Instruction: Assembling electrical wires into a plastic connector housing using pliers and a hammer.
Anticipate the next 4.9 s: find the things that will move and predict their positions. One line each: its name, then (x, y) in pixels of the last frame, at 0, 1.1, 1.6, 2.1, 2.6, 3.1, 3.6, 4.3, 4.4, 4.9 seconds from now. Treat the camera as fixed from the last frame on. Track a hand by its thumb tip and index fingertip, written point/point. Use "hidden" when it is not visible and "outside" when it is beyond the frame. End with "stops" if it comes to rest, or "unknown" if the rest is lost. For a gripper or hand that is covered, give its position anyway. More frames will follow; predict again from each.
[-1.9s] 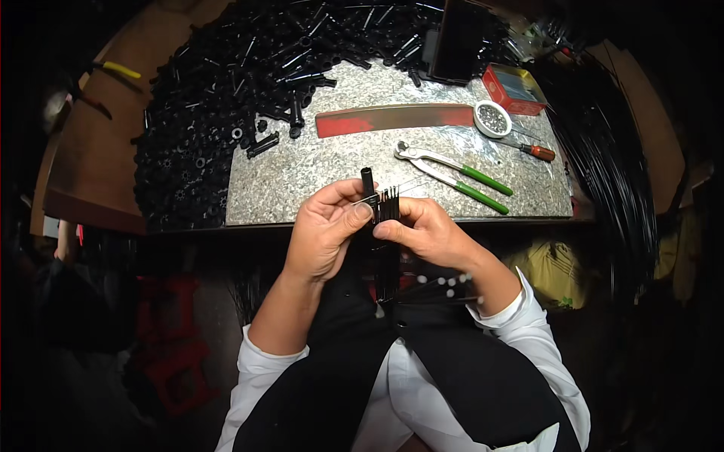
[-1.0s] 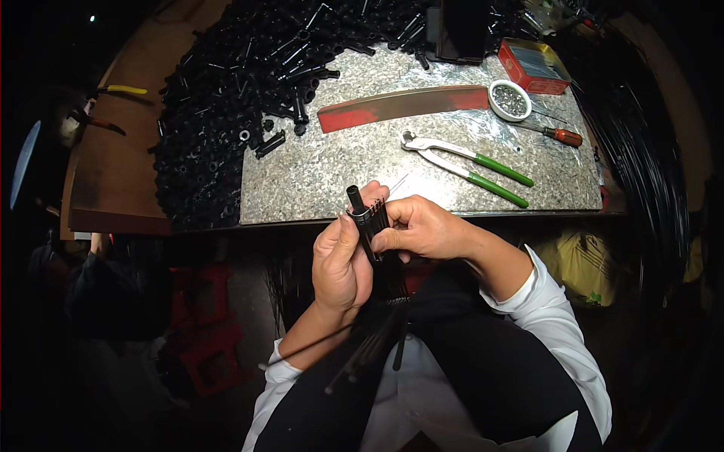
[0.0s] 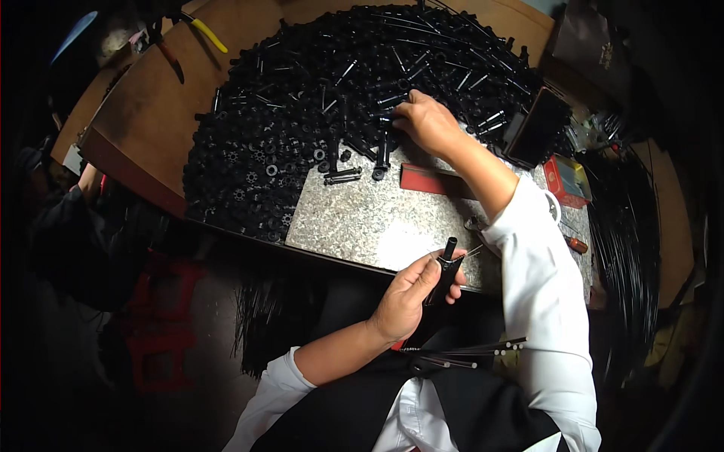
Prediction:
black rib bundle with shaft and tie wire: (437, 294) (456, 318) (453, 315) (439, 307) (442, 304) (431, 304) (424, 308) (421, 307) (420, 307) (405, 290)
black plastic sleeve housing: (398, 116) (486, 258) (481, 254) (464, 238) (456, 235) (443, 230) (427, 231) (410, 231) (407, 230) (396, 217)
left hand: (434, 262)/(460, 252) (464, 283)/(483, 292) (462, 281)/(480, 287) (442, 266)/(466, 268) (439, 266)/(466, 269) (423, 260)/(449, 248) (416, 262)/(439, 244) (405, 270)/(436, 245) (406, 270)/(435, 245) (384, 255)/(406, 231)
right hand: (399, 123)/(400, 117) (484, 267)/(478, 230) (475, 259)/(476, 235) (459, 287)/(457, 249) (453, 282)/(455, 262) (435, 280)/(435, 288) (437, 276)/(429, 295) (430, 280)/(422, 296) (431, 279)/(422, 295) (411, 275)/(420, 293)

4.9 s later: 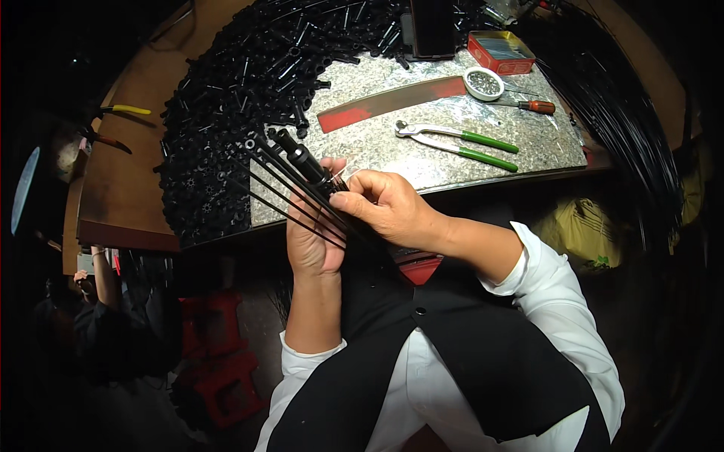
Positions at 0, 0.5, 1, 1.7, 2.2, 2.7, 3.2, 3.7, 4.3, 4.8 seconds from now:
black rib bundle with shaft and tie wire: (342, 217) (301, 227) (303, 226) (290, 215) (284, 221) (287, 227) (293, 225) (299, 224) (310, 227) (319, 226)
black plastic sleeve housing: (302, 158) (266, 176) (267, 182) (260, 184) (262, 199) (261, 203) (251, 208) (266, 209) (277, 208) (300, 206)
green-handled pincer pliers: (452, 142) (452, 142) (452, 142) (452, 142) (452, 142) (452, 142) (444, 143) (437, 140) (408, 177) (404, 183)
left hand: (304, 194)/(325, 166) (289, 199)/(282, 189) (289, 203)/(279, 192) (302, 193)/(259, 176) (298, 205)/(280, 194) (306, 209)/(290, 202) (289, 204)/(276, 194) (316, 202)/(308, 207) (343, 215)/(318, 209) (365, 236)/(324, 185)
right hand: (334, 200)/(358, 214) (305, 212)/(332, 211) (303, 210)/(325, 211) (294, 202)/(319, 203) (309, 215)/(319, 215) (314, 221)/(327, 219) (433, 168)/(441, 144) (457, 158)/(473, 148) (439, 181)/(454, 162) (430, 174)/(439, 146)

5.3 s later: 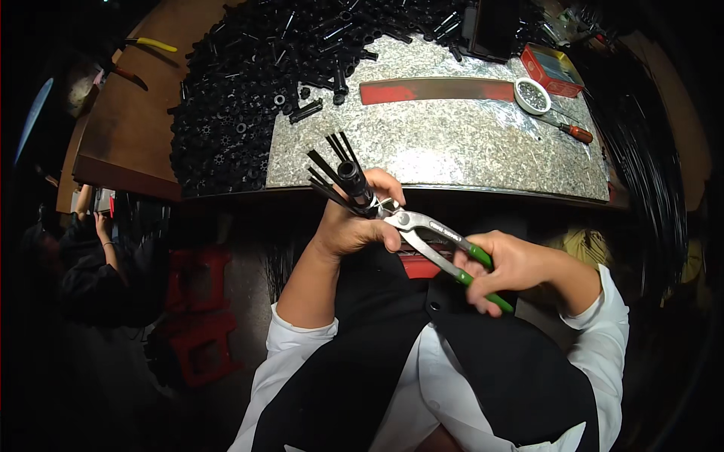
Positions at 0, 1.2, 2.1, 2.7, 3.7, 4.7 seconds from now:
black rib bundle with shaft and tie wire: (362, 208) (357, 195) (366, 194) (366, 195) (392, 202) (389, 200)
black plastic sleeve housing: (354, 183) (356, 166) (361, 167) (367, 167) (398, 181) (393, 178)
green-handled pincer pliers: (439, 245) (433, 225) (436, 206) (450, 204) (474, 145) (459, 111)
left hand: (401, 252)/(397, 196) (408, 222)/(391, 191) (418, 220)/(388, 175) (417, 227)/(396, 172) (425, 197)/(403, 204) (426, 206)/(403, 199)
right hand: (469, 288)/(464, 265) (462, 271)/(462, 243) (463, 237)/(468, 213) (501, 211)/(487, 174) (463, 201)/(462, 182) (456, 178)/(460, 140)

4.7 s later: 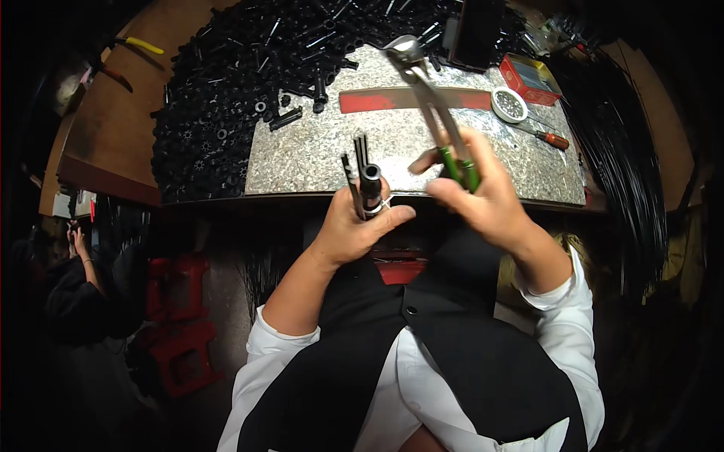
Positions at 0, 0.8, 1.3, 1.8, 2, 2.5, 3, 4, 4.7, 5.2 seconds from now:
black rib bundle with shaft and tie wire: (366, 207) (340, 198) (338, 199) (341, 225) (353, 231) (348, 211) (349, 205) (369, 208) (354, 235) (344, 241)
black plastic sleeve housing: (371, 185) (339, 172) (333, 171) (350, 214) (365, 224) (362, 196) (364, 181) (377, 182) (367, 230) (345, 229)
green-handled pincer pliers: (437, 120) (434, 184) (430, 190) (428, 245) (444, 263) (443, 246) (436, 233) (437, 216) (494, 89) (481, 87)
left hand: (404, 213)/(380, 206) (391, 213)/(365, 198) (386, 206)/(365, 197) (375, 264)/(372, 214) (389, 278)/(400, 217) (381, 261)/(395, 204) (389, 261)/(403, 192) (418, 247)/(399, 188) (405, 280)/(383, 200) (403, 285)/(386, 199)
right hand: (433, 184)/(437, 148) (475, 180)/(488, 167) (476, 189)/(494, 191) (467, 279)/(469, 269) (474, 301)/(475, 300) (484, 262)/(487, 274) (480, 258)/(479, 253) (457, 226)/(462, 216) (512, 107)/(515, 99) (512, 105)/(512, 103)

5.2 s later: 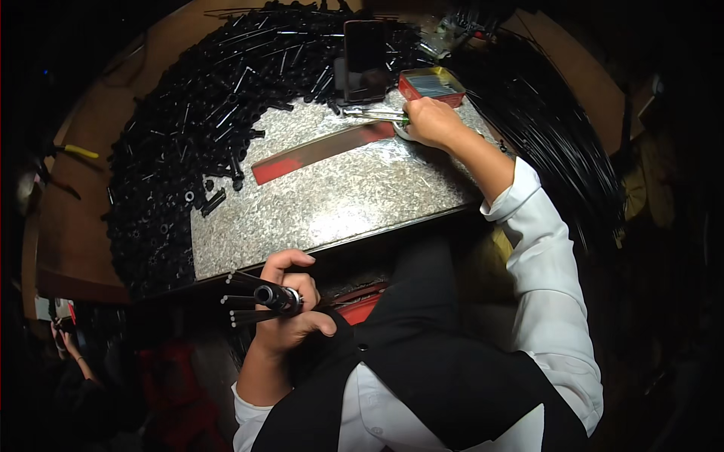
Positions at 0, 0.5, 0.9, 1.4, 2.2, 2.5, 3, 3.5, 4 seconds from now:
black rib bundle with shaft and tie wire: (277, 307) (268, 299) (266, 285) (259, 282) (256, 279) (256, 282) (266, 292) (267, 290) (277, 292)
black plastic sleeve housing: (275, 297) (262, 288) (262, 275) (254, 270) (252, 268) (254, 269) (265, 281) (266, 278) (283, 280)
green-handled pincer pliers: (381, 115) (384, 105) (366, 115) (307, 256) (310, 252) (308, 244) (344, 229) (334, 241) (345, 232)
left hand: (338, 331)/(305, 260) (326, 316)/(291, 250) (324, 297)/(290, 238) (306, 304)/(272, 230) (301, 297)/(268, 232) (306, 297)/(270, 232) (313, 309)/(286, 230) (314, 301)/(288, 234) (330, 297)/(293, 237)
right hand: (415, 122)/(416, 119) (418, 117)/(417, 111) (379, 136)/(383, 136) (282, 271)/(293, 263) (279, 272)/(289, 270) (279, 272)/(284, 268) (286, 236)/(288, 229) (292, 239)/(287, 227) (295, 237)/(294, 225)

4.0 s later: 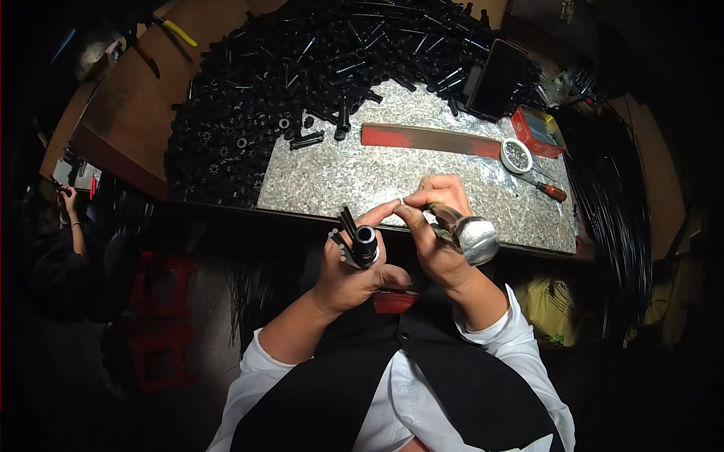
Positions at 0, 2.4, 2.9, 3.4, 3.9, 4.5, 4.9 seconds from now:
black rib bundle with shaft and tie wire: (354, 253) (348, 247) (336, 245) (343, 244) stops
black plastic sleeve housing: (365, 244) (353, 229) (337, 226) (344, 224) (344, 225) (349, 225) (351, 229)
green-handled pincer pliers: (450, 225) (405, 228) (419, 254) stops
left hand: (408, 279)/(390, 208) (384, 294)/(379, 226) (373, 282)/(384, 231) (381, 280)/(386, 239) (382, 280)/(387, 233) (394, 279)/(389, 230) (396, 281)/(392, 226)
right hand: (398, 209)/(406, 198) (371, 261)/(386, 243) (462, 258)/(429, 222) (453, 253)/(434, 216) (450, 251)/(437, 213) (450, 254)/(437, 216) (455, 271)/(435, 222)

